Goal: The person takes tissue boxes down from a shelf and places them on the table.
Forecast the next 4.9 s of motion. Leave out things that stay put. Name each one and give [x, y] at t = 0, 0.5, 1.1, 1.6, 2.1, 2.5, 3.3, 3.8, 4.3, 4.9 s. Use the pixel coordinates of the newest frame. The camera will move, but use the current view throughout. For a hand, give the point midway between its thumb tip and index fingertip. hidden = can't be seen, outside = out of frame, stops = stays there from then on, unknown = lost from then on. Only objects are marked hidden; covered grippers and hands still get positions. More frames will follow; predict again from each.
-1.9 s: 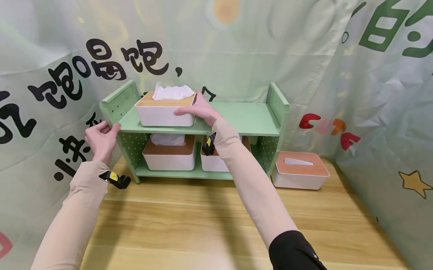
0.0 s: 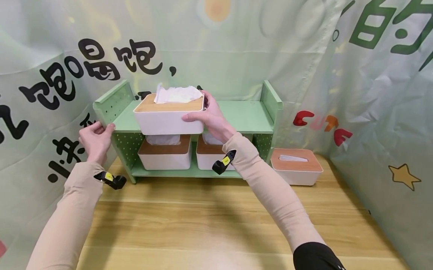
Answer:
white tissue box with light bamboo lid: [170, 113] [180, 111] [185, 116] [195, 125] [205, 137] [211, 145] [227, 162] [235, 172] [244, 179] [253, 185]
right hand: [192, 103] [202, 102] [209, 106] [219, 115] [228, 128] [235, 136] [247, 156] [255, 165] [264, 173] [273, 179]

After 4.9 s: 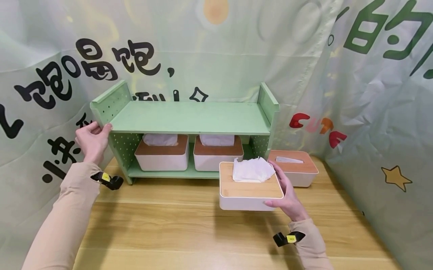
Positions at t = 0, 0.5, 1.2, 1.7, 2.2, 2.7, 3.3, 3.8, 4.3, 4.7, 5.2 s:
white tissue box with light bamboo lid: [250, 185] [257, 191] [264, 195] [274, 199] [281, 200] [286, 201] [292, 204] stops
right hand: [270, 180] [276, 186] [283, 191] [293, 195] [300, 196] [305, 197] [311, 199] [313, 200] [315, 205] [314, 206] [313, 194]

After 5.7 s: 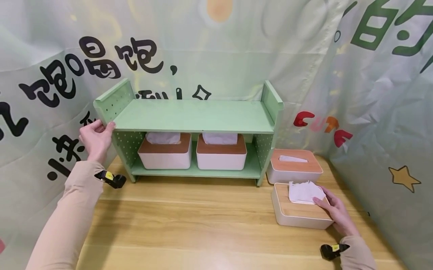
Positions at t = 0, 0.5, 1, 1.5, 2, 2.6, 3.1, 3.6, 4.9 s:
right hand: [322, 193] [323, 193] [323, 192] [322, 192] [325, 192] [328, 186] [320, 181] [302, 177] [263, 178]

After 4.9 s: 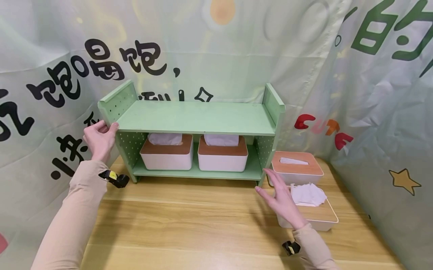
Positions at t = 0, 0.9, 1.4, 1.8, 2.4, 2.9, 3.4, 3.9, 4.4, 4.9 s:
right hand: [264, 179] [253, 171] [248, 163] [247, 159] [245, 152] [244, 149] stops

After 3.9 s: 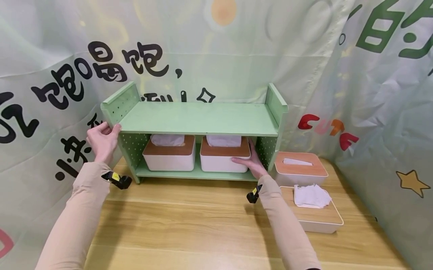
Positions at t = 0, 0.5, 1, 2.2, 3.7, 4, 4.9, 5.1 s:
white tissue box with reddish wood lid: [225, 154] [225, 155] [224, 156] [224, 156] [223, 160] [225, 161] [229, 168] [230, 171]
right hand: [246, 147] [245, 148] [245, 149] [244, 148] [248, 153] [249, 155] [253, 162] [253, 164]

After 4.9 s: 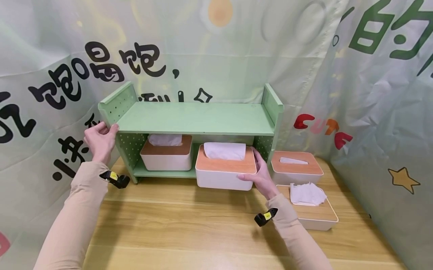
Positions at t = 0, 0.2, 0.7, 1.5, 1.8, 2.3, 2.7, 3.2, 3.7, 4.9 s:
white tissue box with reddish wood lid: [226, 167] [227, 169] [229, 175] [232, 183] [233, 187] [234, 191] [234, 194] [234, 196] stops
right hand: [249, 161] [250, 163] [252, 169] [255, 178] [256, 181] [257, 185] [257, 187] [256, 190] [256, 191] [258, 195]

